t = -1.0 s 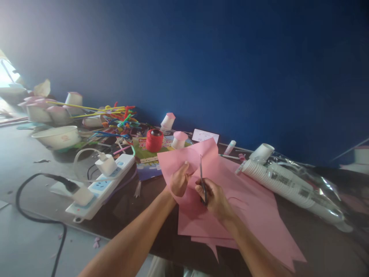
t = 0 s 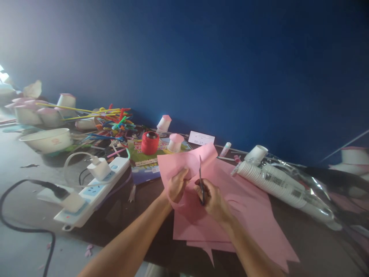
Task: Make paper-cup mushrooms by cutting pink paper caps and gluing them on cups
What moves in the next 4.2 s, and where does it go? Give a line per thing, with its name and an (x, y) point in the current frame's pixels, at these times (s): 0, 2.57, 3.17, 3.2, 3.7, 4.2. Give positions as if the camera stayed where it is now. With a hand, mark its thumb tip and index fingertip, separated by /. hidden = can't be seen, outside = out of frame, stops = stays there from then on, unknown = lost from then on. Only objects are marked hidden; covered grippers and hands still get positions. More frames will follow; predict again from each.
black-handled scissors: (201, 182) (200, 184) (207, 183) stops
right hand: (195, 188)/(196, 187) (196, 191)/(195, 191) (203, 191)/(202, 190) (204, 191)/(203, 189) (205, 191)/(203, 189) (205, 190)/(204, 187)

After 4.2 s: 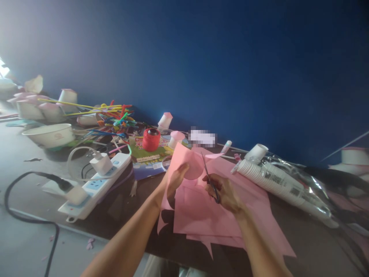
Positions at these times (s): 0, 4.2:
black-handled scissors: (209, 179) (217, 169)
pink paper piece for a mushroom cap: (186, 162) (194, 170)
left hand: (189, 164)/(192, 161) (194, 178)/(189, 179)
right hand: (205, 186)/(204, 183) (209, 177)/(210, 173)

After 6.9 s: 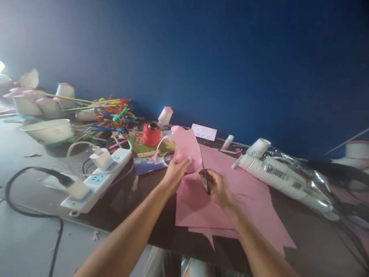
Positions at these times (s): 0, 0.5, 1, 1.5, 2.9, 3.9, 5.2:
left hand: (193, 158)/(192, 160) (191, 158)/(190, 160) (189, 159)/(188, 161) (187, 159)/(187, 161) (188, 155)/(186, 155) (193, 160)/(189, 164) (190, 160)/(190, 160)

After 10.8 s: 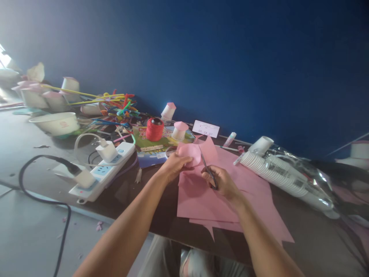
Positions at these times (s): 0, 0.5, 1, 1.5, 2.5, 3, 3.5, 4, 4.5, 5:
right hand: (203, 174)/(204, 177) (203, 174)/(205, 178) (202, 176)/(205, 178) (203, 177)/(205, 179) (197, 174)/(200, 174) (196, 175)/(197, 173) (198, 173)/(198, 174) (198, 172)/(199, 176) stops

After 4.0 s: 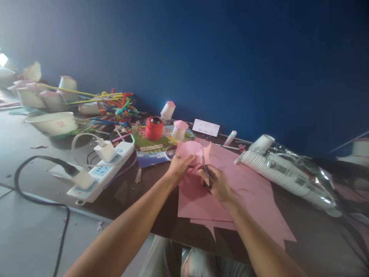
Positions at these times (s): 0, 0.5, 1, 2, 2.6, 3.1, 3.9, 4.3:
left hand: (197, 154)/(195, 156) (198, 155)/(195, 156) (197, 154)/(194, 155) (194, 155)/(190, 154) (196, 159)/(189, 160) (196, 159)/(190, 161) (195, 155)/(193, 156) (195, 155)/(194, 156)

